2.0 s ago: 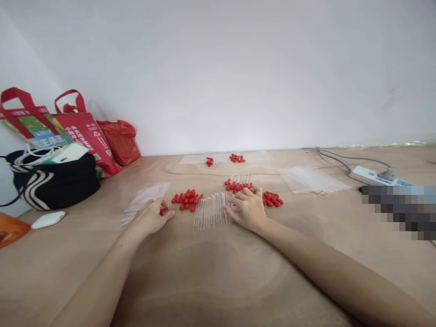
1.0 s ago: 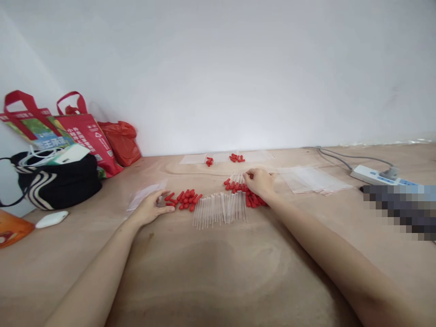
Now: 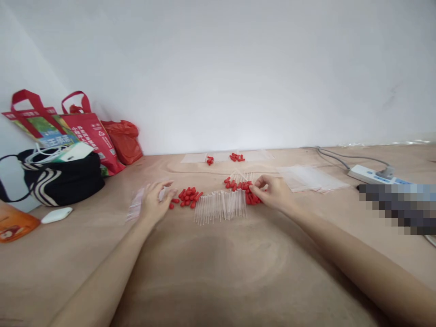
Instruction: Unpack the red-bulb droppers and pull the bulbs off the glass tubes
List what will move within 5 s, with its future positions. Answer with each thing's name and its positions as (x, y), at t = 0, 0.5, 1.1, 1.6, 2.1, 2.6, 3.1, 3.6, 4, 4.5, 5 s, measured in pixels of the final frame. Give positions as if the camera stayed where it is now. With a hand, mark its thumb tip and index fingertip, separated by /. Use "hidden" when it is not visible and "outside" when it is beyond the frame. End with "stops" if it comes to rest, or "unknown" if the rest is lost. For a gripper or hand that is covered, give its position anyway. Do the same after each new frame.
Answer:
red rubber bulb: (252, 187) (243, 214) (252, 207) (238, 198) (244, 192) (266, 188) (269, 176) (254, 170) stops
glass dropper tube: (243, 179) (232, 215) (215, 209) (180, 180) (204, 204) hidden hidden hidden hidden hidden hidden
red rubber bulb: hidden hidden hidden hidden hidden hidden hidden hidden (257, 182) (242, 215) (238, 217)
glass dropper tube: hidden hidden hidden hidden hidden hidden hidden hidden (254, 174) (229, 216) (227, 218)
left hand: (176, 190)/(175, 184) (232, 213)/(234, 212) (213, 210)/(216, 215) (177, 189)/(181, 182) (203, 202)/(208, 202) (215, 218)/(213, 208) (211, 209)/(211, 207) (208, 206)/(210, 208) (208, 206)/(211, 205) (223, 217)/(227, 215) (220, 215)/(221, 220)
right hand: (253, 187)/(256, 192) (247, 216)/(248, 216) (253, 211)/(253, 214) (241, 200)/(239, 197) (243, 193)/(246, 196) (264, 189)/(268, 192) (280, 176)/(278, 180) (244, 180)/(254, 190) (257, 178)/(260, 186) (243, 217)/(245, 214) (242, 217)/(239, 217)

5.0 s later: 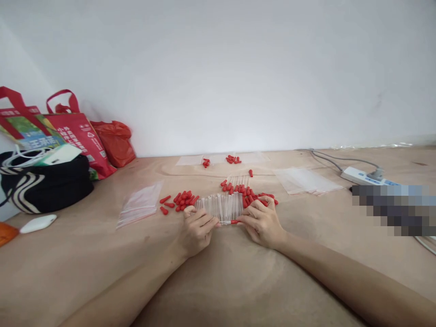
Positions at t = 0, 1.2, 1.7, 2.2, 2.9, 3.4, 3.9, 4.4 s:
red rubber bulb: (235, 222) (266, 191) hidden hidden hidden hidden hidden hidden
glass dropper tube: (224, 223) (207, 205) hidden hidden hidden hidden hidden hidden
red rubber bulb: hidden hidden hidden hidden (223, 183) (248, 214) (240, 223) (241, 231)
glass dropper tube: hidden hidden hidden hidden hidden (236, 214) (231, 223) (232, 230)
left hand: (217, 220)/(218, 226) (210, 233)/(206, 203) (204, 223)/(203, 202) (207, 226)/(207, 206) (204, 221)/(206, 203) (232, 219)/(239, 208) (229, 221)/(230, 223) (220, 223)/(223, 228)
right hand: (240, 222)/(236, 222) (259, 189)/(260, 192) (257, 192)/(257, 194) (234, 183)/(235, 186) (220, 180)/(223, 183) (252, 217)/(244, 205) (243, 225)/(243, 224) (251, 232)/(255, 236)

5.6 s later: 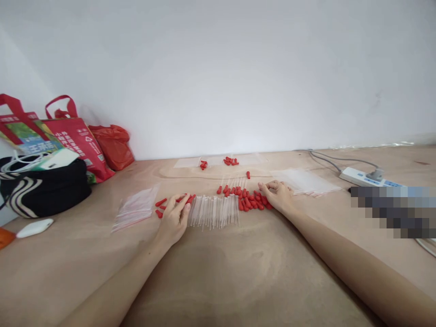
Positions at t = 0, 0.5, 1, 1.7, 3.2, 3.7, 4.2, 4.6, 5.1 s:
red rubber bulb: hidden hidden (244, 191) (232, 223) (264, 193) hidden hidden hidden hidden
glass dropper tube: hidden hidden (237, 181) (223, 224) (207, 211) hidden hidden hidden hidden
left hand: (188, 205)/(192, 195) (192, 206)/(193, 196) (201, 214)/(200, 197) (217, 223)/(220, 225) (206, 216)/(211, 207) (207, 225)/(212, 212) (195, 210)/(200, 200) stops
right hand: (260, 185)/(262, 192) (234, 187)/(245, 191) (243, 193)/(250, 198) (238, 221)/(233, 222) (262, 191)/(261, 192) (261, 188)/(264, 196) (246, 182)/(247, 187) (222, 194)/(231, 193) (229, 189)/(235, 190)

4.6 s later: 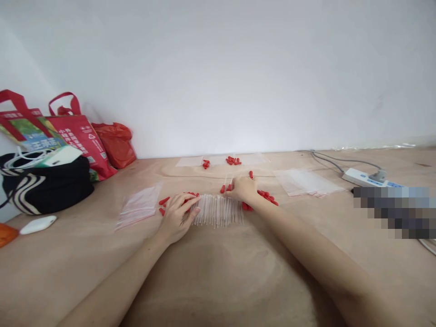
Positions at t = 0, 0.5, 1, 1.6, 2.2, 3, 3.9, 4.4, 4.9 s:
red rubber bulb: hidden hidden (250, 215) (235, 223) (235, 231) (266, 192) (255, 172) stops
glass dropper tube: hidden hidden (234, 211) (226, 224) (226, 231) (205, 205) hidden hidden hidden
left hand: (197, 208)/(201, 199) (199, 210)/(203, 201) (217, 219)/(224, 206) (223, 223)/(224, 226) (222, 228)/(224, 231) (202, 208)/(209, 196) (217, 221)/(217, 202) (208, 209)/(211, 204) (207, 211)/(210, 206)
right hand: (225, 193)/(234, 192) (233, 188)/(238, 189) (258, 220)/(259, 220) (238, 226)/(236, 223) (242, 235)/(241, 235) (265, 196)/(261, 191) (267, 189)/(268, 193) (253, 182)/(256, 187) (248, 169)/(250, 176)

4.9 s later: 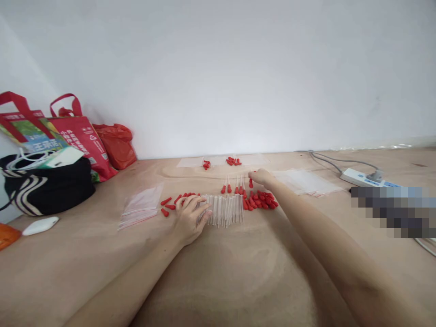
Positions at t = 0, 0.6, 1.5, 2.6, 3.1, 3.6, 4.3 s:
red rubber bulb: (251, 183) (240, 223) (266, 209) (259, 197) hidden hidden hidden
glass dropper tube: hidden (231, 224) (218, 213) (226, 210) hidden hidden hidden
red rubber bulb: hidden hidden hidden hidden hidden (239, 191) (252, 216)
glass dropper tube: hidden hidden hidden hidden hidden (238, 182) (238, 216)
left hand: (209, 211)/(212, 207) (225, 226)/(231, 219) (206, 215)/(211, 214) (229, 219)/(230, 210) (222, 229)/(221, 207) (231, 225)/(224, 201) (230, 222)/(234, 213)
right hand: (248, 170)/(250, 177) (239, 226)/(236, 224) (266, 210)/(264, 211) (258, 196)/(263, 197) (246, 185)/(253, 189) (243, 189)/(246, 191) (252, 219)/(249, 219)

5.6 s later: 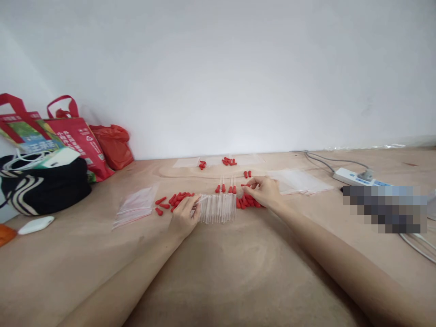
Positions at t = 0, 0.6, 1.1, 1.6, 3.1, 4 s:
red rubber bulb: hidden hidden (235, 189) (238, 214) (240, 221) (263, 186)
glass dropper tube: hidden hidden (234, 180) (222, 206) (215, 222) (211, 207)
left hand: (198, 203)/(203, 196) (210, 221)/(207, 202) (211, 223)/(206, 201) (209, 214)/(210, 199) (208, 219)/(211, 223) (209, 209)/(214, 204)
right hand: (244, 187)/(248, 188) (237, 186)/(242, 189) (237, 188)/(239, 188) (239, 217)/(242, 218) (244, 224)/(242, 225) (252, 184)/(255, 187)

